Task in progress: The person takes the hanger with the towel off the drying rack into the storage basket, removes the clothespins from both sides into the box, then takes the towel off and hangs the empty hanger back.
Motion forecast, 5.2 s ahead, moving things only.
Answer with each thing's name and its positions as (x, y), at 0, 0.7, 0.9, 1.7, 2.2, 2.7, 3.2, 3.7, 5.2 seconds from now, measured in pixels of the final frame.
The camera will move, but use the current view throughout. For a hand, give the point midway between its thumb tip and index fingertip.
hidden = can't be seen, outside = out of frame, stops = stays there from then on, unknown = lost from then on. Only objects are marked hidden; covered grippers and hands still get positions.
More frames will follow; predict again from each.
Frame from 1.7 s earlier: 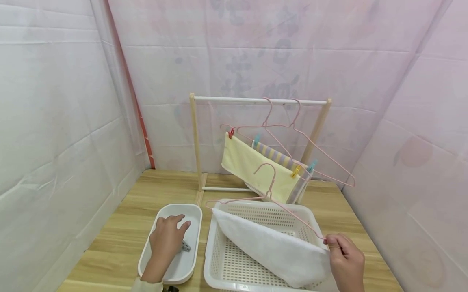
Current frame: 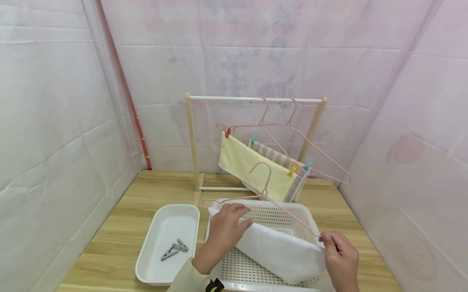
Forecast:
pink wire hanger: (264, 195) (263, 194) (263, 193) (261, 191) (267, 185) stops
white towel: (272, 249) (276, 251) (276, 251) (276, 251) (276, 247) (275, 246) (275, 241) (275, 238) (275, 245)
left hand: (259, 219) (276, 230) (279, 232) (278, 232) (278, 234) (277, 243) (278, 253) (278, 262) (282, 222)
right hand: (332, 239) (331, 238) (331, 238) (329, 235) (332, 233) (329, 231) stops

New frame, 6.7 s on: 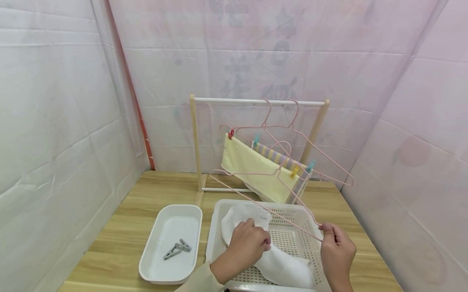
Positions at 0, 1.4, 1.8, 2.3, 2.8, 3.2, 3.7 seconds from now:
pink wire hanger: (277, 174) (276, 172) (276, 170) (276, 167) (275, 160) (267, 154) (262, 133)
white towel: (271, 256) (267, 261) (262, 260) (257, 257) stops
left hand: (278, 251) (271, 256) (263, 239) (233, 203) (207, 161) (202, 136) (200, 108)
right hand: (334, 229) (332, 226) (332, 225) (333, 222) (334, 214) (326, 203) (319, 180)

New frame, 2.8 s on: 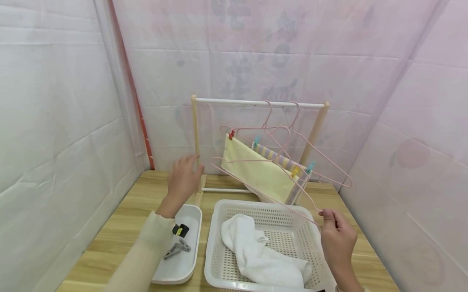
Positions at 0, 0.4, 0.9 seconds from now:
pink wire hanger: (275, 161) (268, 155) (263, 134)
left hand: (208, 161) (204, 136) (201, 108)
right hand: (333, 215) (326, 204) (319, 181)

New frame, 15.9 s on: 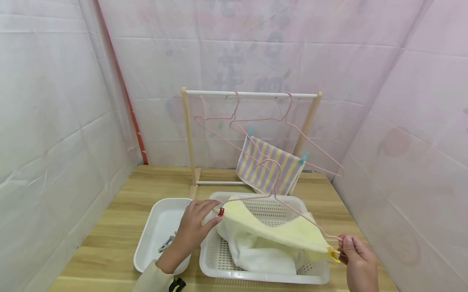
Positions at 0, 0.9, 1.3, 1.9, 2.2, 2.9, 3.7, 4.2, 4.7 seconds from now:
pink wire hanger: (273, 195) (270, 205) (267, 209) stops
yellow towel: (275, 233) (269, 241) (267, 242) (267, 242) stops
red clothespin: (221, 212) (218, 225) (217, 229) (215, 234) (215, 236) (194, 233) (183, 245) (183, 247) (183, 242)
left hand: (227, 215) (228, 230) (228, 235) (229, 236) (228, 233) (205, 230) (194, 241) (192, 243) (193, 246)
right hand: (351, 242) (350, 245) (347, 247) (344, 246) stops

